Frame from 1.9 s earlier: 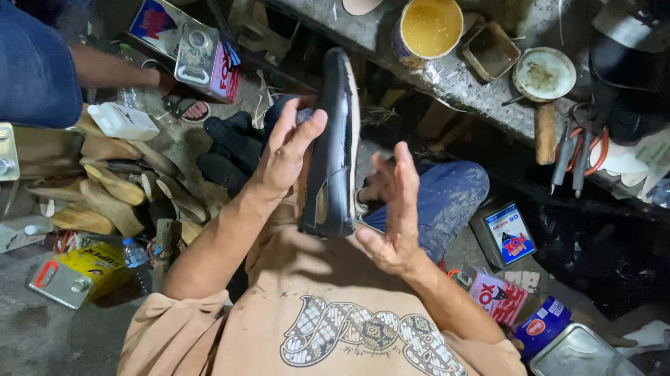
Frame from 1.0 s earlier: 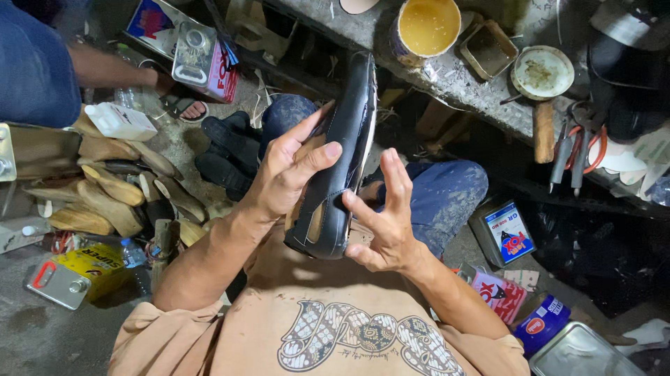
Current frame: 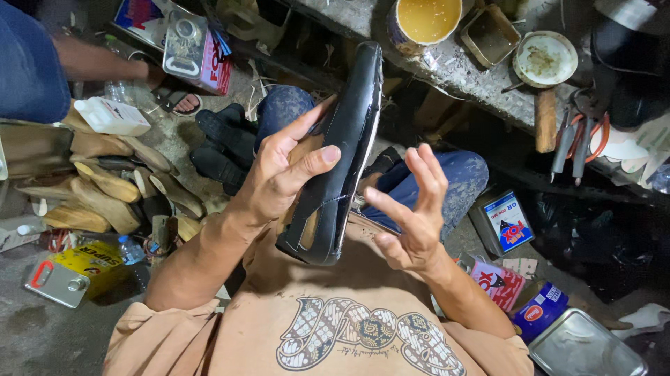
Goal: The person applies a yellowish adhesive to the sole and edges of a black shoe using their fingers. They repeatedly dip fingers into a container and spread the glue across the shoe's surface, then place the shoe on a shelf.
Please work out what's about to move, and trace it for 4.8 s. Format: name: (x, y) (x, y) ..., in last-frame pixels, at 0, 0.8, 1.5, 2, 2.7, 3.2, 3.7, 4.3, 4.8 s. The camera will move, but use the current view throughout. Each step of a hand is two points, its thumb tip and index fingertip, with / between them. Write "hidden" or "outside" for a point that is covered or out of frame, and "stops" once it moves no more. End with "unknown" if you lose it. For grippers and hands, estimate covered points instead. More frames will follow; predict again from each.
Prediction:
left hand: (344, 162)/(344, 111) (346, 158)/(342, 107) (341, 158)/(335, 112) (341, 150)/(338, 109) (350, 143)/(343, 116) (339, 137)/(337, 123) (340, 136)/(334, 119) (341, 137)/(334, 115) (338, 142)/(331, 116)
right hand: (383, 244)/(368, 198) (351, 270)/(344, 229) (360, 272)/(346, 234) (359, 267)/(344, 230) (355, 267)/(341, 236) (348, 249)/(343, 223) (346, 259)/(340, 237) (349, 276)/(337, 243) (361, 278)/(342, 239)

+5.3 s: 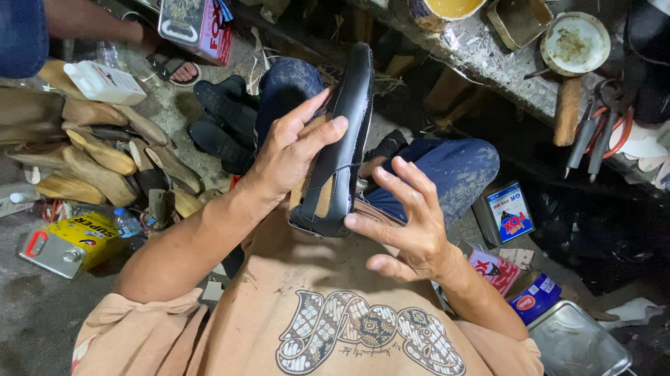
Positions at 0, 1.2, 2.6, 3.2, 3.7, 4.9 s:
black leather shoe on a wooden last: (337, 145) (340, 149) (325, 130) (342, 163) (352, 178) (348, 182)
left hand: (352, 129)/(342, 94) (348, 142)/(341, 104) (318, 106)/(318, 92) (361, 135)/(357, 115) (368, 154)/(366, 132) (369, 159)/(366, 159)
right hand: (373, 272)/(350, 228) (371, 225)/(355, 186) (430, 9)/outside (371, 246)/(371, 201) (384, 254)/(376, 205) (384, 255)/(367, 227)

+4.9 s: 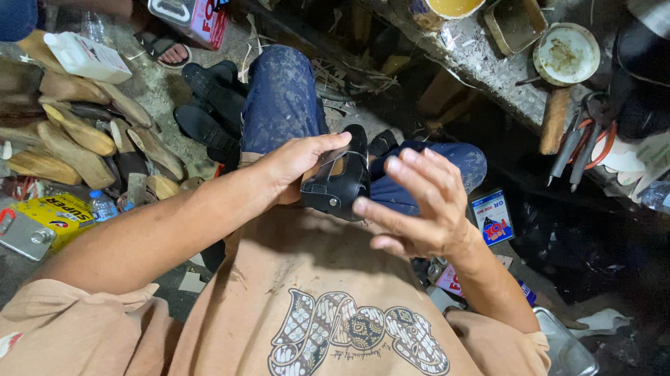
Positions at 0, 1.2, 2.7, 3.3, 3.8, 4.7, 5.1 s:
black leather shoe on a wooden last: (338, 174) (338, 170) (324, 129) (314, 122) (301, 101) (337, 145) (336, 139)
left hand: (362, 151)/(358, 153) (348, 144)/(340, 127) (298, 97)/(336, 59) (294, 94)/(314, 98) (288, 77)/(292, 60) (313, 126)/(321, 94) (314, 123)/(317, 91)
right hand: (371, 248)/(355, 218) (385, 240)/(366, 197) (408, 100)/(411, 94) (418, 35)/outside (452, 63)/(463, 47) (379, 186)/(380, 159) (383, 179)/(384, 142)

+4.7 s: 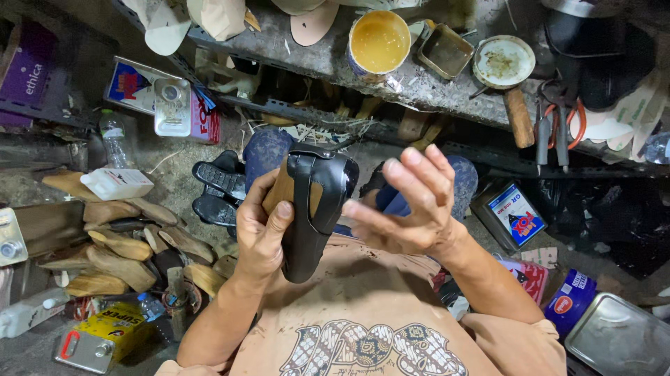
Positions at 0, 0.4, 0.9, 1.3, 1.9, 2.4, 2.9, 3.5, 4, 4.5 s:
black leather shoe on a wooden last: (312, 209) (310, 204) (306, 204) (307, 205) (307, 211) (307, 214) (306, 214) (293, 201) (277, 192) (287, 192)
left hand: (286, 202)/(288, 173) (287, 198)/(285, 171) (286, 202)/(283, 174) (286, 208)/(281, 178) (282, 223)/(278, 188) (279, 231)/(276, 192) (279, 228)/(279, 191) (275, 183)/(282, 170) (255, 168)/(262, 168) (267, 170)/(272, 161)
right hand: (354, 234)/(345, 213) (354, 228)/(343, 200) (354, 229)/(341, 190) (357, 232)/(339, 193) (365, 247)/(344, 204) (363, 267)/(338, 223) (367, 242)/(344, 196) (350, 209)/(333, 182) (368, 86)/(386, 45) (370, 139)/(361, 106)

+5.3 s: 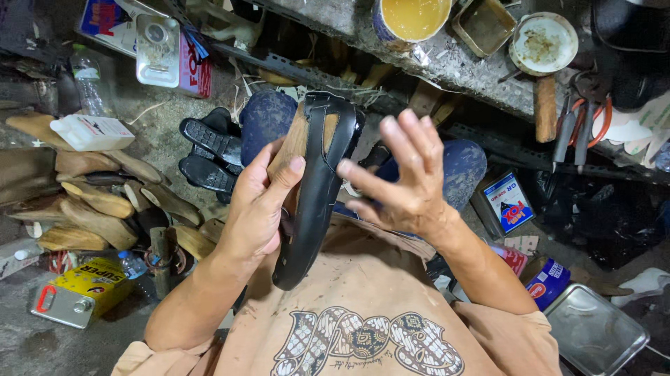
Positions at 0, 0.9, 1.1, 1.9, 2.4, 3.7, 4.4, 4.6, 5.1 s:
black leather shoe on a wooden last: (312, 188) (311, 189) (309, 188) (311, 186) (315, 186) (299, 171) (336, 144) (306, 157) (274, 164)
left hand: (300, 165)/(303, 141) (296, 168)/(298, 141) (296, 167)/(296, 140) (295, 178)/(294, 141) (293, 192)/(291, 149) (282, 146)/(287, 130) (316, 127)/(321, 122) (285, 145)/(300, 141) (256, 153)/(278, 150)
right hand: (352, 208)/(344, 169) (363, 192)/(349, 153) (356, 208)/(341, 172) (373, 197)/(359, 157) (387, 210)/(366, 166) (353, 198)/(375, 155) (423, 169)/(469, 129) (431, 101)/(472, 54) (387, 53)/(417, 5)

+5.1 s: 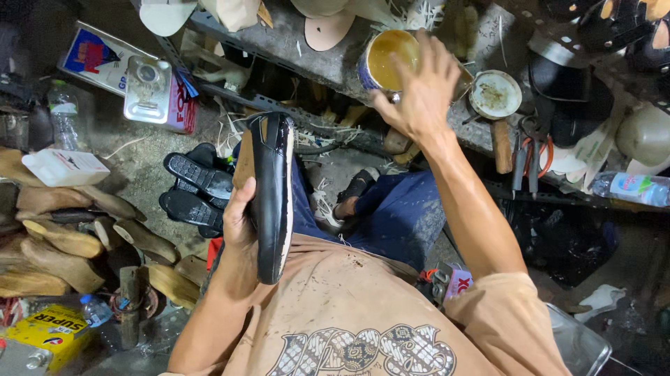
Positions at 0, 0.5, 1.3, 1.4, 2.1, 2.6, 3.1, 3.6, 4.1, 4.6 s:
black leather shoe on a wooden last: (269, 195) (285, 190) (340, 221) (340, 221) (339, 224) (335, 225) (334, 223) (334, 222) stops
left hand: (253, 185)/(273, 182) (270, 188)/(278, 159) (325, 230)/(325, 206) (324, 229)/(323, 207) (332, 231)/(327, 194) (324, 235)/(323, 186) (322, 233)/(320, 189) (323, 233)/(318, 183) (321, 234)/(317, 180) (318, 231)/(319, 187)
right hand: (370, 99)/(393, 62) (402, 123)/(405, 94) (365, 296)/(356, 256) (370, 306)/(354, 273) (392, 269)/(376, 225) (383, 263)/(368, 220) (376, 278)/(365, 240) (383, 269)/(366, 231) (381, 257)/(365, 219) (377, 279)/(361, 240)

